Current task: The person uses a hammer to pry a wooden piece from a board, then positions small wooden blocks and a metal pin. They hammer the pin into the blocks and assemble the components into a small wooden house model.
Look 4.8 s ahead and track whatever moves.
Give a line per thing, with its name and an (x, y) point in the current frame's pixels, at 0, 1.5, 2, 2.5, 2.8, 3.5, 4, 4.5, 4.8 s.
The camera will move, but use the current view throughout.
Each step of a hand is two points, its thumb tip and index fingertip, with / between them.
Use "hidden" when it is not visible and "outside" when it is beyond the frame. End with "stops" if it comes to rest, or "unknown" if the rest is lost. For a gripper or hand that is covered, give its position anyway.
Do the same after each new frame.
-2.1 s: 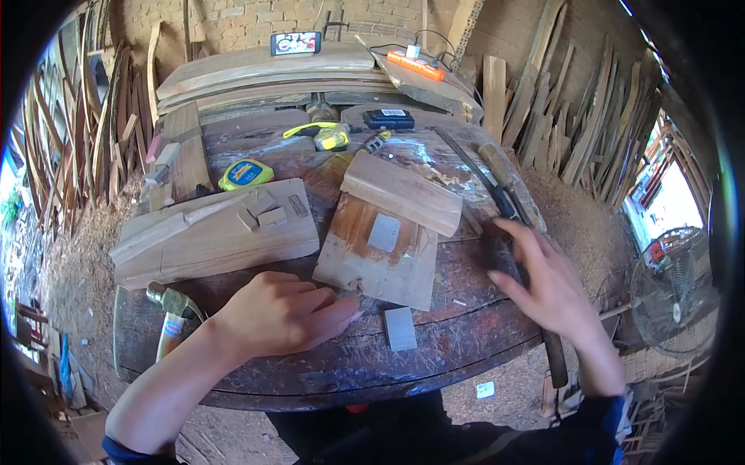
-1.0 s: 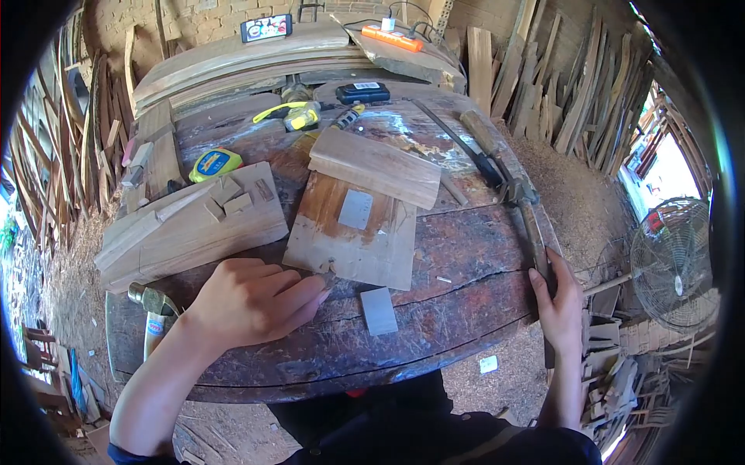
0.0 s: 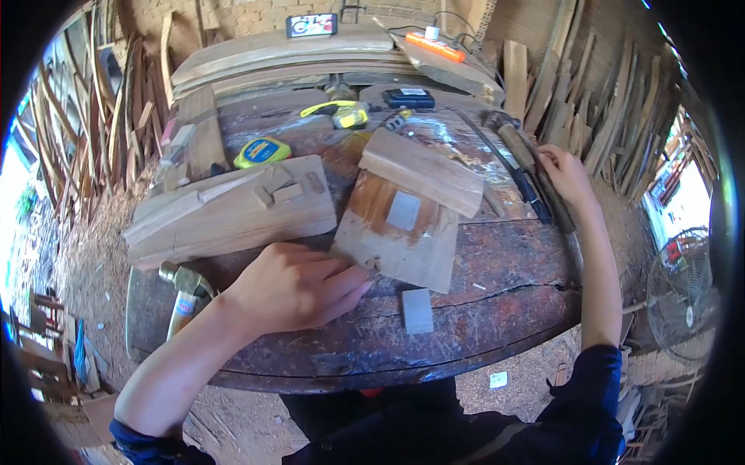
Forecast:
small flat grey wooden block: (403, 210) (446, 235) (453, 229) (492, 241) (470, 238) (465, 307) (446, 290) (434, 302) (429, 301)
small flat grey wooden block: (417, 310) (417, 310) (417, 310) (417, 310) (417, 310) (414, 312) (397, 318) stops
thin metal pin: hidden hidden hidden hidden hidden hidden hidden (353, 333) (381, 329)
left hand: (355, 287)/(350, 279) (399, 317)/(394, 308) (400, 319)/(392, 312) (403, 316)/(397, 308) (395, 311)/(391, 299) (349, 306)/(347, 302) (336, 335)/(334, 332) (347, 346)/(344, 339) (374, 341)/(369, 332)
right hand: (543, 156)/(542, 148) (463, 242)/(457, 223) (473, 238)/(465, 229) (480, 239)/(476, 234) (475, 235)/(466, 220) (465, 289)/(447, 289) (459, 279)/(434, 273) (446, 315)/(428, 291) (446, 318)/(427, 288)

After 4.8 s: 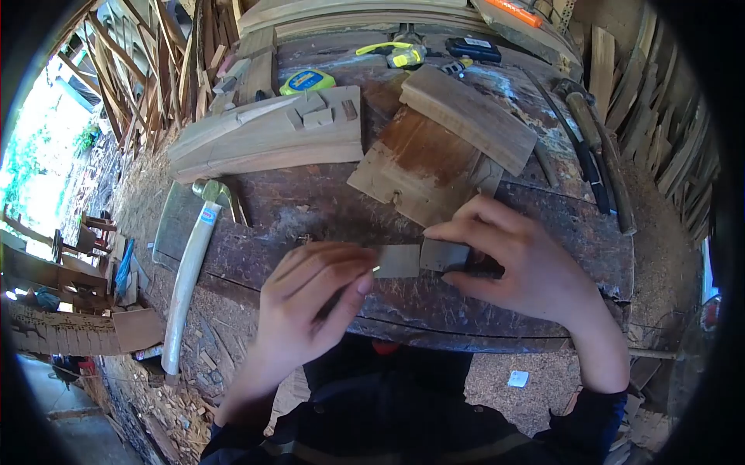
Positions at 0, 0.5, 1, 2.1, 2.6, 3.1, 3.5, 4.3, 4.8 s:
small flat grey wooden block: (443, 255) (442, 251) (444, 253) (446, 252) (446, 252) (446, 252) (446, 252) (433, 252) (425, 263)
small flat grey wooden block: (397, 260) (398, 261) (393, 249) (386, 264) (385, 263) (354, 252) (352, 249) (385, 268) (394, 269)
thin metal pin: (375, 269) (375, 269) (366, 262) (367, 268) (371, 270) (334, 252) (324, 244) (371, 265) (377, 271)
left hand: (363, 279)/(361, 267) (368, 274)/(363, 271) (365, 262)/(360, 255) (363, 266)/(359, 258) (364, 270)/(359, 260) (318, 261)/(327, 258) (314, 259)/(318, 262) (360, 277)/(368, 263) (368, 278)/(370, 277)
right hand: (456, 280)/(441, 237) (457, 278)/(441, 232) (462, 278)/(443, 230) (432, 280)/(427, 259) (405, 298)/(421, 255) (367, 278)/(357, 230) (389, 269)/(376, 187) (441, 284)/(437, 244) (434, 294)/(429, 255)

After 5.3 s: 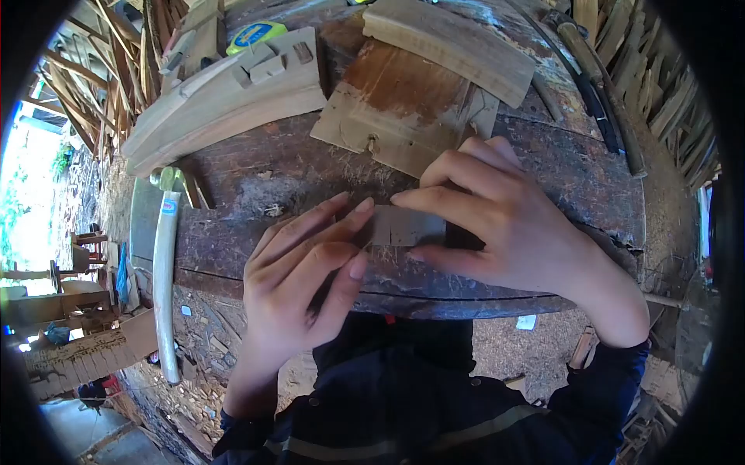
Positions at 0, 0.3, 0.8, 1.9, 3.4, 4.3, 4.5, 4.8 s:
small flat grey wooden block: (380, 226) (383, 229) hidden (372, 224) (358, 229) stops
tiny tan wooden piece: (267, 70) (267, 70) (267, 70) (267, 70) (268, 67) (389, 221) stops
thin metal pin: (368, 246) hidden hidden (380, 273) (462, 198) (471, 185) (464, 184) (443, 195)
left hand: (357, 255)/(350, 255) (353, 266)/(344, 259) (342, 285)/(326, 254) (356, 288)/(351, 267) (249, 81)/(240, 60) (371, 254)/(384, 217) (374, 255)/(386, 218) (376, 253)/(388, 210)
right hand: (428, 254)/(409, 205) (425, 256)/(400, 197) (397, 279)/(373, 184) (401, 275)/(381, 268) (479, 210)/(497, 214) (489, 201)/(506, 196) (483, 200)/(500, 194) (468, 206)/(478, 198)

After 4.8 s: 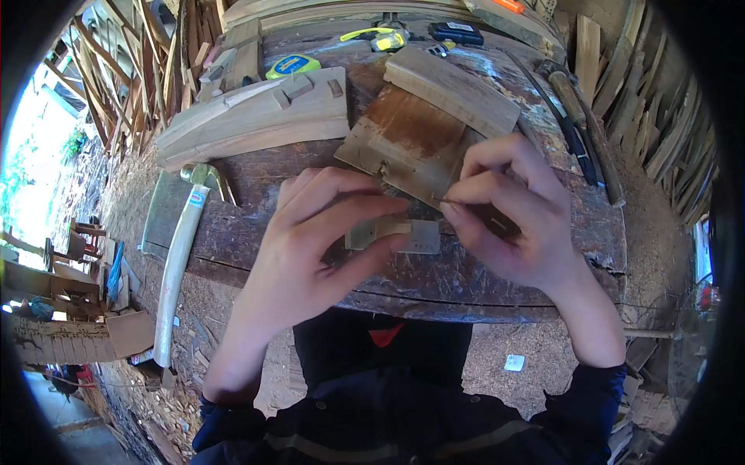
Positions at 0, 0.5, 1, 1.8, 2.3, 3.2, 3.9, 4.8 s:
thin metal pin: (436, 199) (429, 207) (420, 210) (416, 213) (415, 213) (272, 196) (215, 194) hidden
left hand: (382, 246)/(395, 210) (402, 225)/(407, 199) (397, 227)/(400, 206) (390, 231)/(394, 212) (394, 229)/(391, 214) (265, 211)/(252, 205) (211, 207)/(214, 211) (224, 202)/(226, 207)
right hand: (455, 209)/(462, 201) (436, 225)/(440, 207) (433, 225)/(432, 205) (427, 233)/(426, 205) (428, 232)/(429, 217) (288, 173)/(285, 152) (223, 70)/(230, 61) (224, 62)/(229, 55)

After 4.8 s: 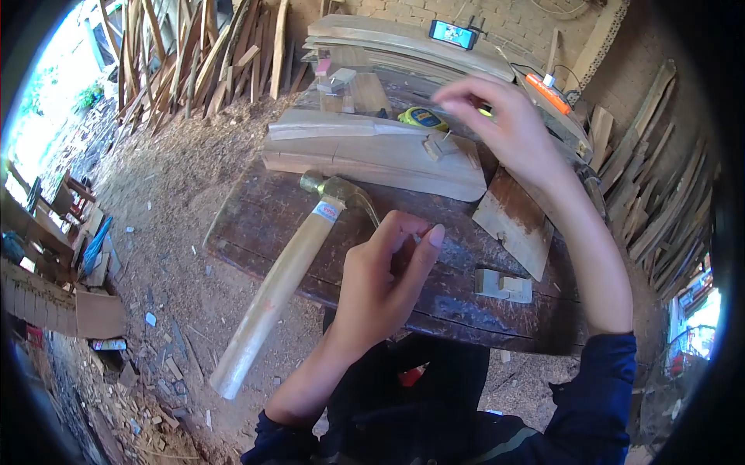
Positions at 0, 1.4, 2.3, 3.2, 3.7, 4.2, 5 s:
left hand: (436, 236)/(423, 240) (507, 265)/(522, 251) (497, 275)/(509, 261) (506, 286)/(521, 263) stops
right hand: (451, 108)/(444, 100) (546, 270)/(545, 257) (539, 278)/(539, 267) (536, 286)/(540, 277) stops

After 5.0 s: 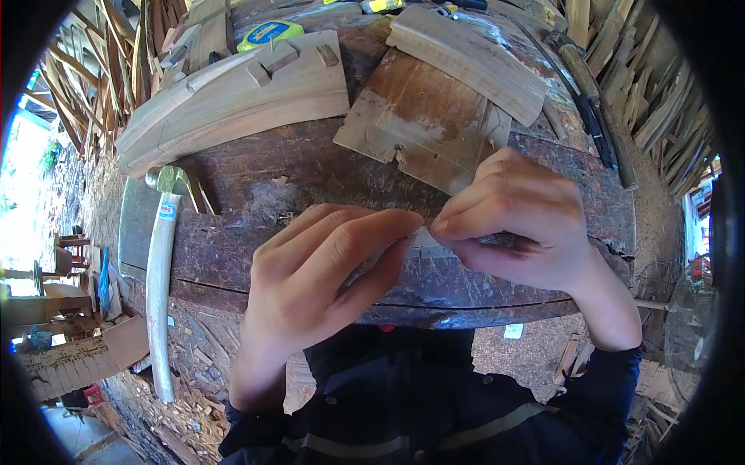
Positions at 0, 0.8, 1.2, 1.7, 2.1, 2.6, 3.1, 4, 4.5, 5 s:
left hand: (393, 248)/(397, 221) (396, 252)/(400, 226) (394, 259)/(401, 230) (391, 269)/(390, 244) (385, 284)/(382, 260) (384, 285)/(371, 267) (380, 282)/(364, 267) (385, 266)/(379, 247) (397, 266)/(399, 246) (400, 275)/(402, 255)
right hand: (455, 243)/(452, 240) (454, 252)/(448, 244) (454, 257)/(445, 243) (446, 250)/(440, 246) (440, 252)/(438, 253) (444, 248)/(439, 247) (440, 242)/(446, 235) (166, 279)/(161, 272) (143, 332)/(127, 315) (150, 323)/(134, 306)

